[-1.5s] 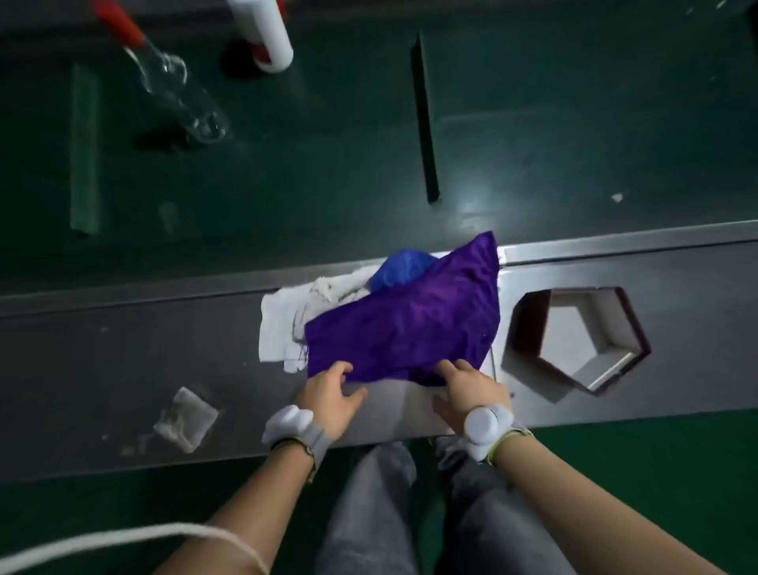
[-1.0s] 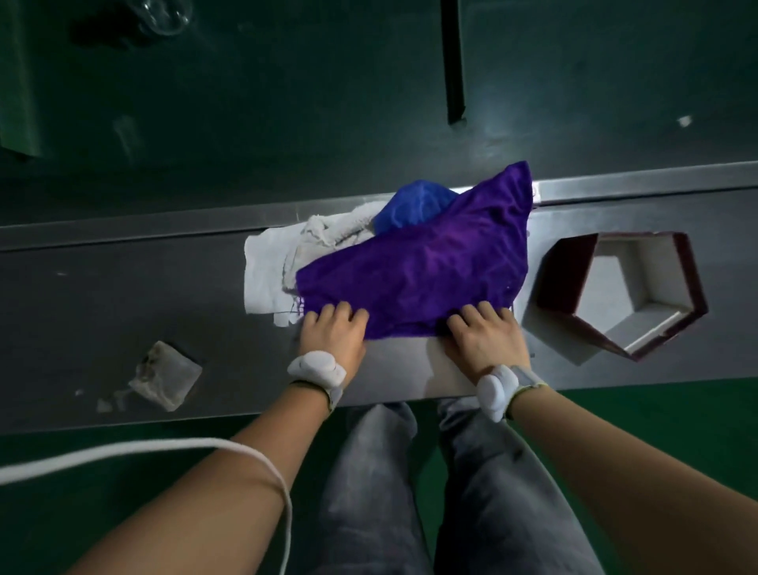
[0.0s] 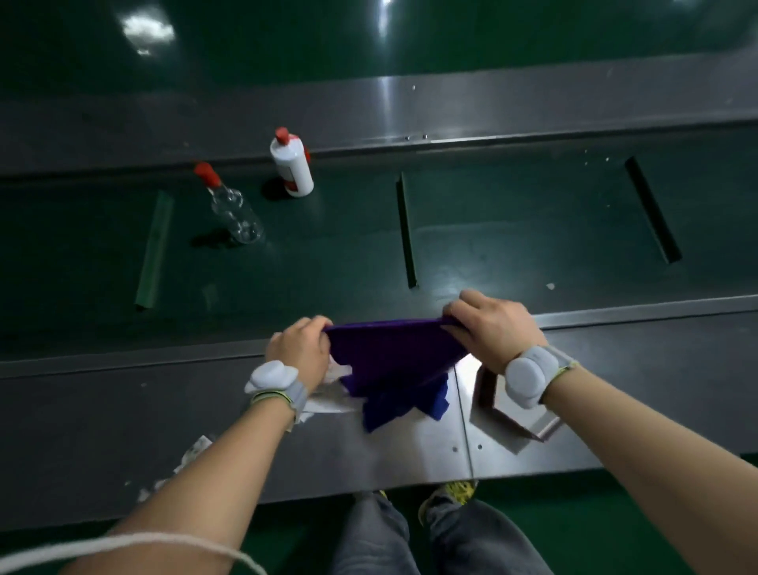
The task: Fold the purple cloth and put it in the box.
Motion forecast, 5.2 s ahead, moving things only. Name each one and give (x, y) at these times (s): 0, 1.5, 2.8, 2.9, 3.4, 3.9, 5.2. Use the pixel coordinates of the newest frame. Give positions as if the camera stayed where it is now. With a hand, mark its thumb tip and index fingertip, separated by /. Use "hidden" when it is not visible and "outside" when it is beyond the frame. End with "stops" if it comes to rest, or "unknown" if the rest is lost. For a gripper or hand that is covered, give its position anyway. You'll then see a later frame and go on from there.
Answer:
purple cloth: (394, 353) (375, 360) (374, 359) (374, 359) (395, 335) (393, 333) (400, 299)
left hand: (323, 333)/(329, 328) (290, 353)/(299, 349) (305, 386)/(297, 394) (300, 379)/(294, 380) (405, 349)/(403, 342) (401, 356)/(404, 347) (350, 292)/(345, 285)
right hand: (446, 323)/(454, 317) (463, 327)/(458, 324) (444, 364)/(454, 364) (441, 358)/(448, 345) (415, 357)/(415, 350) (413, 361)/(413, 353) (457, 274)/(447, 271)

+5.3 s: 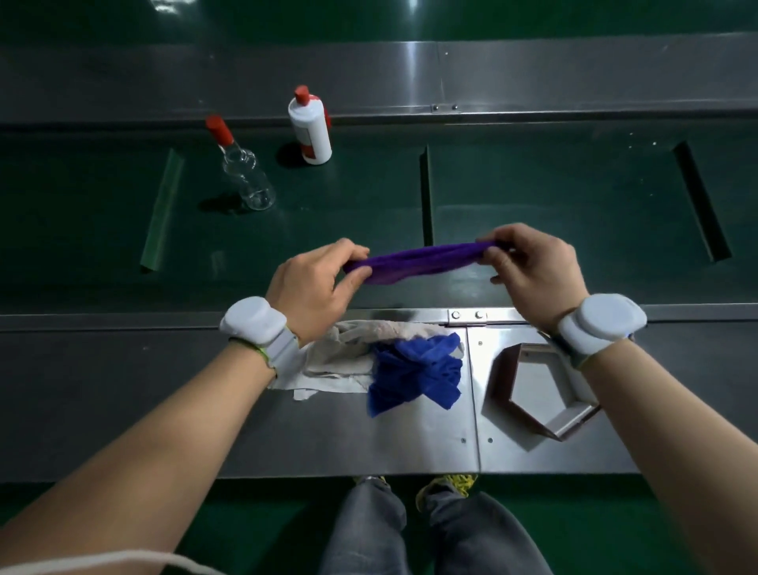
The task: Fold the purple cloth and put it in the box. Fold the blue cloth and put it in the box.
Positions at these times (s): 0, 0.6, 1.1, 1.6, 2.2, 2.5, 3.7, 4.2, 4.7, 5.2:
purple cloth: (422, 261) (406, 431) (402, 430) (425, 428) (429, 425) (465, 443) (560, 376) stops
blue cloth: (416, 371) (416, 371) (416, 371) (416, 371) (416, 371) (416, 371) (416, 371) (416, 371) (419, 373) (420, 341)
left hand: (366, 267)/(364, 256) (371, 449)/(369, 442) (394, 432)/(359, 432) (424, 437)/(398, 430) (424, 441)/(403, 425) (457, 457)/(451, 452) (517, 420)/(513, 415) (431, 403)/(419, 397) (415, 399)/(405, 393) (368, 294)/(383, 283)
right hand: (491, 249)/(482, 242) (449, 437)/(445, 432) (416, 428)/(423, 427) (452, 429)/(449, 432) (427, 433)/(449, 429) (464, 448)/(473, 457) (561, 383)/(581, 385) (495, 368)/(499, 354) (433, 401)/(442, 397) (453, 280)/(487, 286)

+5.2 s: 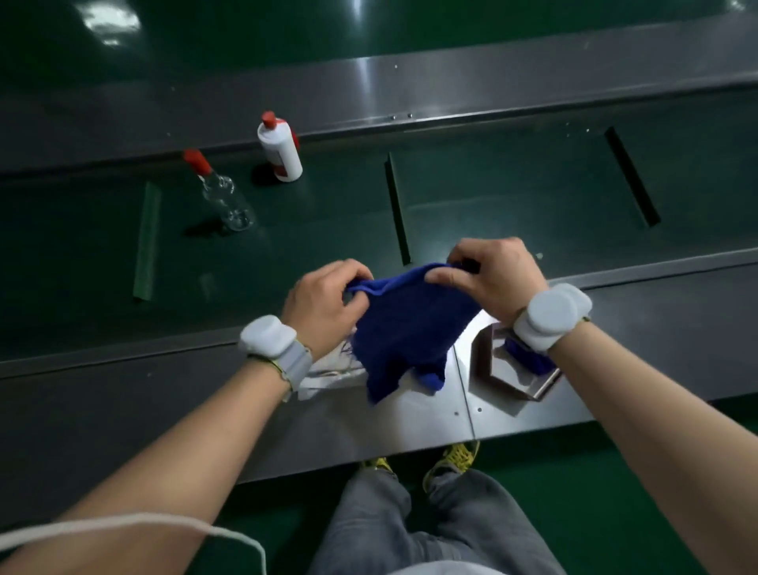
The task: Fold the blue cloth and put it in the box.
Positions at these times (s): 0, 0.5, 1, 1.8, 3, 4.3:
blue cloth: (406, 326) (404, 241) (418, 395) (420, 384) (442, 285) (414, 412)
left hand: (359, 294)/(370, 283) (333, 222)/(354, 220) (389, 458)/(381, 466) (395, 418)/(375, 422) (357, 262)/(378, 258) (385, 428)/(345, 435)
right hand: (426, 273)/(453, 275) (468, 234)/(494, 220) (455, 465)/(471, 453) (448, 409)/(466, 408) (494, 254)/(482, 250) (444, 415)/(442, 429)

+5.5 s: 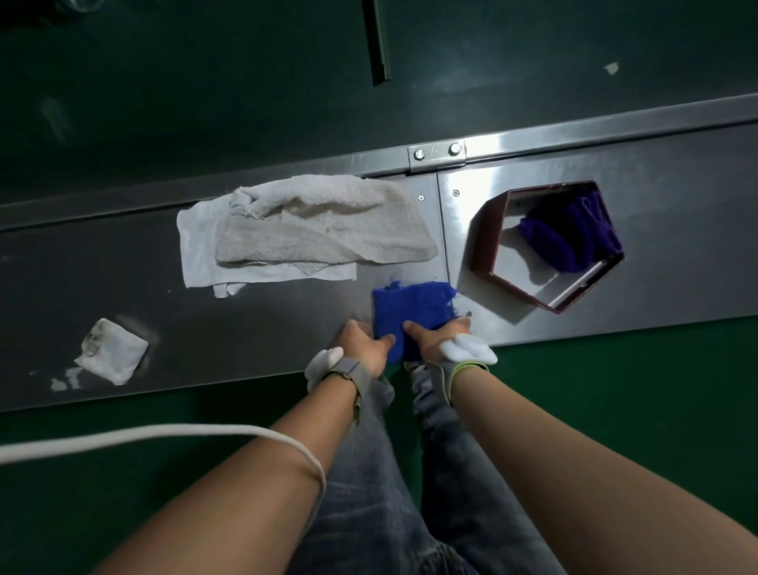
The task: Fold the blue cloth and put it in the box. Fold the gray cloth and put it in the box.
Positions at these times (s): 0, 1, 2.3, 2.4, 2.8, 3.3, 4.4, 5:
blue cloth: (413, 315) (522, 236) (553, 239) stops
gray cloth: (324, 223) (324, 223) (324, 223) (324, 223) (325, 227) (238, 231) (298, 239) (333, 268)
left hand: (395, 334)/(374, 336) (503, 291)/(495, 273) (438, 283)/(439, 264) (353, 258)/(352, 253) (281, 264)/(287, 254) (126, 192)/(102, 192) (182, 328)/(196, 322) (244, 259)/(243, 259)
right hand: (409, 319)/(455, 326) (542, 261)/(545, 257) (515, 226)/(585, 159) (451, 218)/(467, 189) (405, 258)/(408, 254) (390, 127)/(402, 133) (452, 318)/(451, 304) (429, 263)/(440, 268)

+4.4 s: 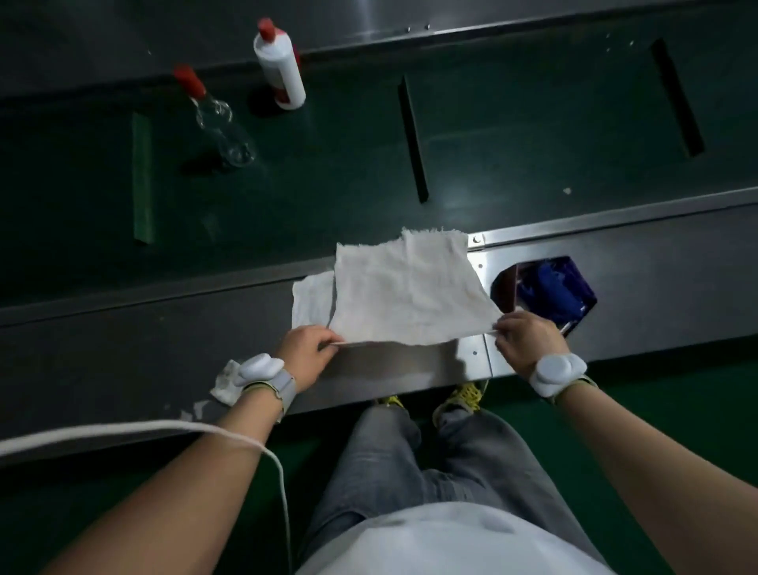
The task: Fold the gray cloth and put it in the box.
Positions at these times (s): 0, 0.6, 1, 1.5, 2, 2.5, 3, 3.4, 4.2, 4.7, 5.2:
gray cloth: (409, 292) (412, 315) (408, 307) (413, 309) (414, 343) (411, 339) (404, 334) (404, 335) (449, 334) (453, 345) (573, 307)
left hand: (336, 347)/(342, 345) (351, 312)/(348, 313) (354, 295)/(338, 285) (362, 338)/(351, 347) (345, 371)/(340, 383) (334, 332)/(327, 338) (353, 342)/(332, 356) (355, 347)/(347, 351) (444, 345)/(435, 341) (436, 352)/(431, 343) (542, 309)/(547, 296)
right hand: (499, 337)/(495, 331) (473, 310)/(479, 314) (464, 295)/(465, 279) (476, 333)/(489, 334) (478, 361)/(490, 369) (477, 339)/(476, 343) (426, 327)/(424, 334) (423, 329)/(419, 337) (468, 338)/(477, 339) (468, 353)/(468, 350) (571, 317)/(566, 310)

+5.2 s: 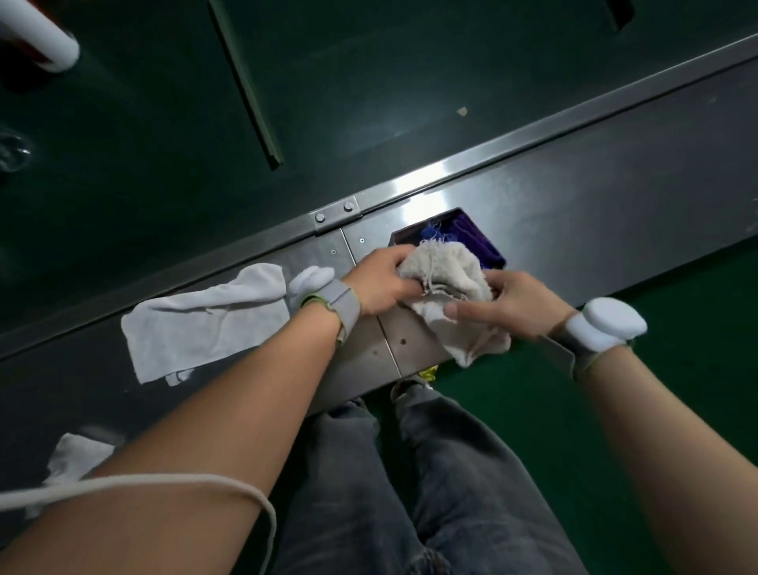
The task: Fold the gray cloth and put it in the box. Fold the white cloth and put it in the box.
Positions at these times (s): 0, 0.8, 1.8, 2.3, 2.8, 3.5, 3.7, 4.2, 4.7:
gray cloth: (450, 290) (423, 274) (421, 264) (441, 271) (428, 250) (390, 291) stops
white cloth: (207, 325) (207, 325) (207, 325) (207, 325) (207, 325) (209, 323) (205, 324) (203, 325) (49, 260)
left hand: (422, 294)/(428, 272) (396, 283)/(393, 290) (398, 285)/(389, 300) (401, 283)/(393, 298) (395, 295)/(394, 296) (175, 355)/(165, 350) (147, 363)/(122, 364) (145, 378)/(141, 380) outside
right hand: (441, 311)/(448, 292) (412, 282)/(431, 281) (450, 276)/(451, 251) (421, 310)/(441, 320) (412, 278)/(410, 268) (273, 307)/(292, 301) (259, 309)/(274, 313) (262, 324)/(281, 336) (161, 120)/(168, 140)

